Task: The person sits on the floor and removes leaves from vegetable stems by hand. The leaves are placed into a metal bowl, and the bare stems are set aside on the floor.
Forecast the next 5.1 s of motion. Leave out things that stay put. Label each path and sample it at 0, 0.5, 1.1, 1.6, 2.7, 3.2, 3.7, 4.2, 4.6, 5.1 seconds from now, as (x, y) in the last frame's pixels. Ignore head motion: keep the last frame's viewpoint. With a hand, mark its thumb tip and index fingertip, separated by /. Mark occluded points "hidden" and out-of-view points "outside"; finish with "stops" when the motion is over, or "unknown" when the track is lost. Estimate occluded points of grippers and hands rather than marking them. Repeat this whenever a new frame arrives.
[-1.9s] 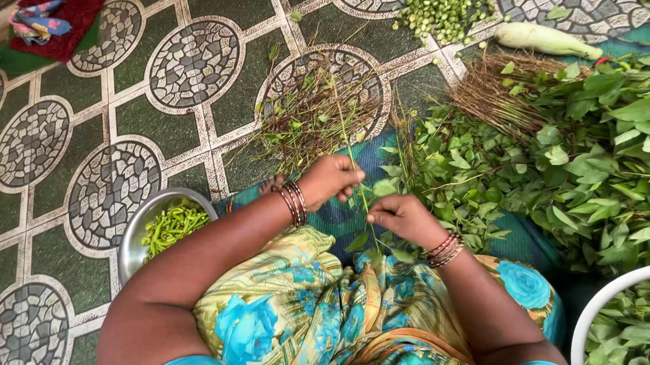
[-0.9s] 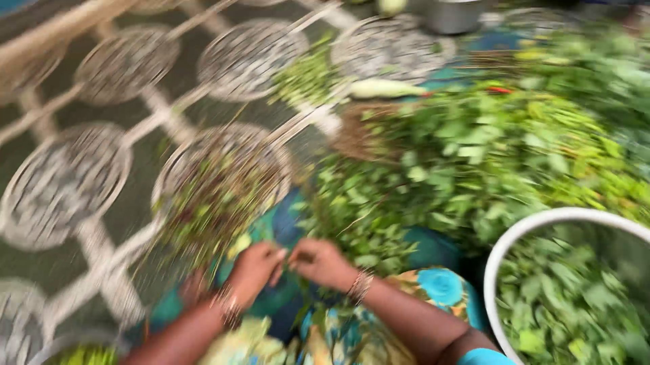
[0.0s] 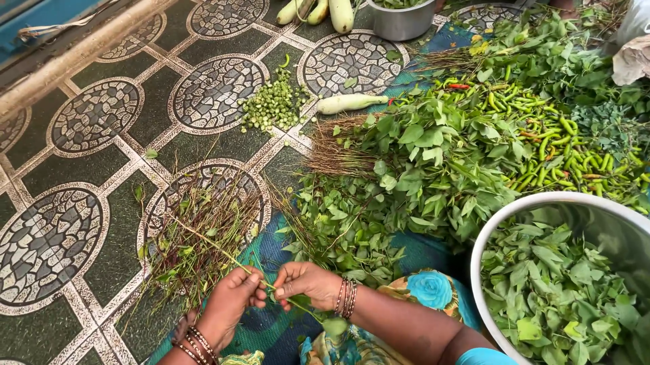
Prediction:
leafy green stem: (254, 276) (274, 286) (251, 264) (266, 269) (288, 275) (281, 269) (242, 257) (266, 272) (272, 259) (242, 256)
handful of plucked leaves: hidden hidden (295, 283) (292, 297) (290, 304) (280, 303) (286, 290) (289, 293) (287, 292) (277, 304)
left hand: (257, 278)/(264, 281) (273, 291)/(276, 295) (258, 281)/(257, 281) (268, 286)/(271, 279) (276, 302)/(271, 294) (269, 295)/(264, 297) (256, 265)/(254, 269) (275, 286)/(275, 286) (272, 276)/(271, 282) (250, 259)/(256, 265)
right hand: (280, 288)/(280, 286) (275, 300)/(277, 297) (285, 264)/(279, 269) (274, 274)/(269, 288) (274, 267)/(276, 304) (269, 285)/(268, 308) (277, 278)/(280, 287) (278, 282)/(282, 293) (282, 288)/(280, 294) (277, 291)/(262, 293)

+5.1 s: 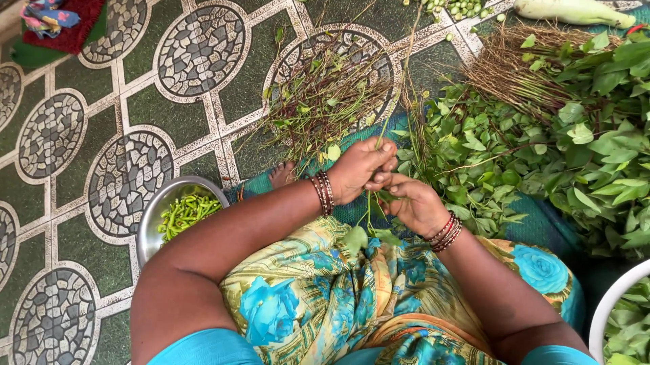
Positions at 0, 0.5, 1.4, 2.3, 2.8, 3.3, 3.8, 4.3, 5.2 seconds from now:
leafy green stem: (382, 140) (359, 129) (386, 141) (337, 119) (290, 83) hidden hidden hidden hidden
handful of plucked leaves: (392, 201) (396, 208) (399, 194) (390, 230) (643, 225) hidden hidden hidden hidden
left hand: (389, 146)/(391, 155) (373, 125)/(372, 134) (396, 144)/(397, 153) (341, 113)/(344, 115) (297, 83)/(282, 79) (360, 194)/(360, 174) (362, 203)/(363, 187) stops
right hand: (397, 190)/(383, 183) (392, 203)/(393, 211) (398, 174)/(391, 178) (379, 215)/(377, 219) (629, 217)/(628, 215) unknown

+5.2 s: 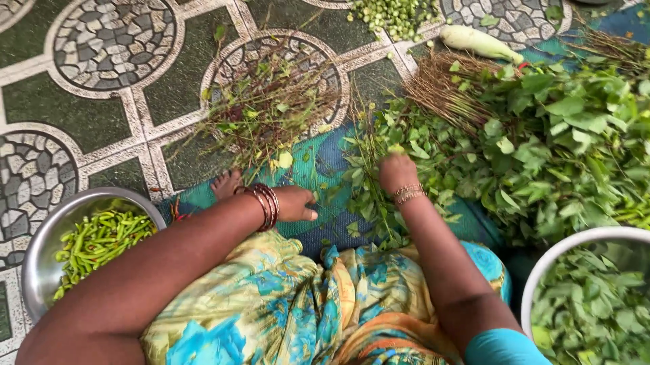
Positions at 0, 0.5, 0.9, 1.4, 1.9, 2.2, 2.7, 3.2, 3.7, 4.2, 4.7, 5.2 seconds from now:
thin leafy sprig: hidden hidden hidden hidden hidden (383, 180) (379, 184) (346, 185) (341, 190) (339, 188) (345, 186) (336, 173)
small leafy twig: hidden hidden (404, 154) (338, 191) (289, 116) hidden hidden hidden hidden hidden hidden hidden
left hand: (316, 217)/(312, 200) (316, 212)/(313, 201) (318, 222)/(315, 206) (338, 175)/(338, 176) (293, 131)/(277, 116) (321, 209)/(313, 201) (336, 173)/(336, 167) (347, 179)/(344, 184) (344, 178)/(339, 179) (338, 170)/(339, 175) (350, 186)/(350, 194) (329, 153)/(332, 155)
right hand: (382, 167)/(391, 164) (394, 158)/(392, 152) (403, 156)/(408, 154) (348, 200)/(351, 195) (386, 173)/(389, 172) (376, 179)/(380, 180) (389, 178)/(382, 176) (354, 196)/(345, 190) (342, 203)/(344, 214) (366, 194)/(356, 189) (343, 226)/(338, 231) (341, 211)/(340, 220)

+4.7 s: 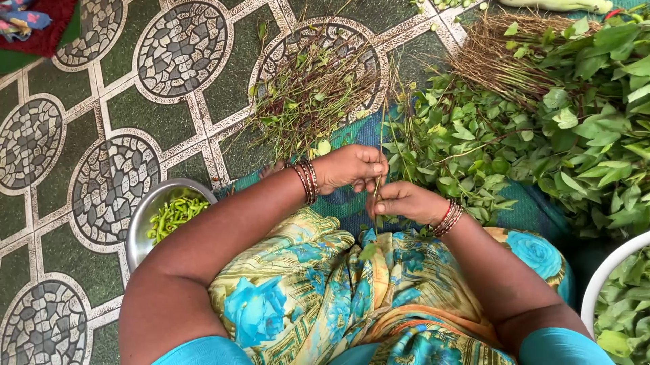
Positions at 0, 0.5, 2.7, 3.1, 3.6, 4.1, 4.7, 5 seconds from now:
thin leafy sprig: (380, 167) (370, 155) (282, 57) hidden hidden hidden hidden hidden
long leafy green stem: hidden hidden hidden hidden (424, 168) (335, 117) (368, 141) (356, 138)
left hand: (383, 167)/(384, 175) (363, 135)/(367, 137) (293, 95)/(295, 58) (327, 119)/(332, 114) (347, 128)/(346, 130) (335, 109)/(336, 115) (370, 141)/(368, 145) (353, 127)/(354, 129)
right hand: (378, 207)/(374, 213) (376, 193)/(376, 202) outside (449, 187)/(455, 183) (430, 165)/(424, 157) (398, 176)/(396, 168) (378, 178)/(382, 172) (388, 180)/(389, 177)

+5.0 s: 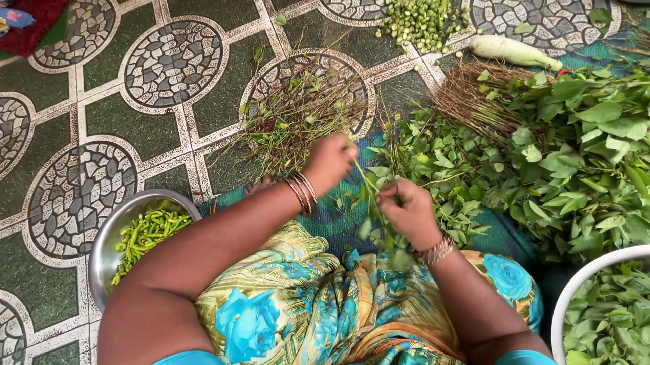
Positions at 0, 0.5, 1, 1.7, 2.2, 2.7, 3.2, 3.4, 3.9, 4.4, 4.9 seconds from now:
long leafy green stem: (355, 162) (363, 171) (365, 181) (363, 173) (361, 166) (314, 133) (391, 181) (400, 193) (350, 135) (370, 143) (359, 143)
handful of plucked leaves: hidden (393, 202) (386, 215) (385, 217) (383, 225) (395, 221) (401, 219) (401, 226) (453, 194) (384, 222) (385, 214)
left hand: (352, 151)/(353, 153) (364, 175)/(369, 177) (366, 174)/(369, 177) (360, 160)/(367, 163) (358, 157)/(366, 161) (331, 118)/(335, 117) (389, 192)/(385, 188) (392, 199)/(388, 196) (364, 129)/(367, 132) (376, 135)/(382, 144) (366, 137)/(365, 146)
right hand: (384, 202)/(385, 199) (394, 185)/(387, 185) (378, 199)/(379, 194) (382, 199)/(379, 194) (372, 215)/(373, 211) (386, 201)/(387, 201) (392, 202)/(386, 197) (389, 211)/(387, 207) (447, 178)/(442, 173) (372, 219)/(362, 214) (374, 199)/(373, 195)

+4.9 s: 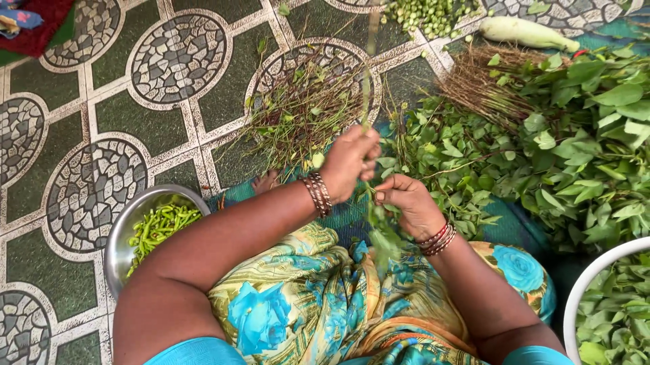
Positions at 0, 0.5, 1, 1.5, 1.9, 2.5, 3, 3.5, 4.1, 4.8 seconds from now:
long leafy green stem: (366, 137) (326, 100) (344, 111) (367, 125) (364, 119) (374, 121) (368, 128) (343, 110) (353, 113) (378, 138)
handful of plucked leaves: (394, 210) (444, 184) (404, 204) (400, 205) (399, 206) (396, 207) (394, 219) (384, 226) (405, 206) (391, 216)
left hand: (372, 131)/(371, 141) (330, 94)/(334, 104) (351, 110)/(355, 120) (377, 131)/(380, 141) (374, 121)/(377, 132) (386, 131)/(385, 136) (380, 137)/(378, 145) (355, 114)/(355, 125) (359, 102)/(364, 112) (379, 134)/(379, 144)
right hand: (383, 194)/(382, 190) (438, 167)/(436, 168) (389, 188)/(385, 186) (386, 187)/(384, 186) (396, 188)/(391, 188) (386, 189)/(384, 191) (378, 208)/(378, 210) (374, 207)/(375, 213) (396, 181)/(389, 177) (371, 197)/(366, 195)

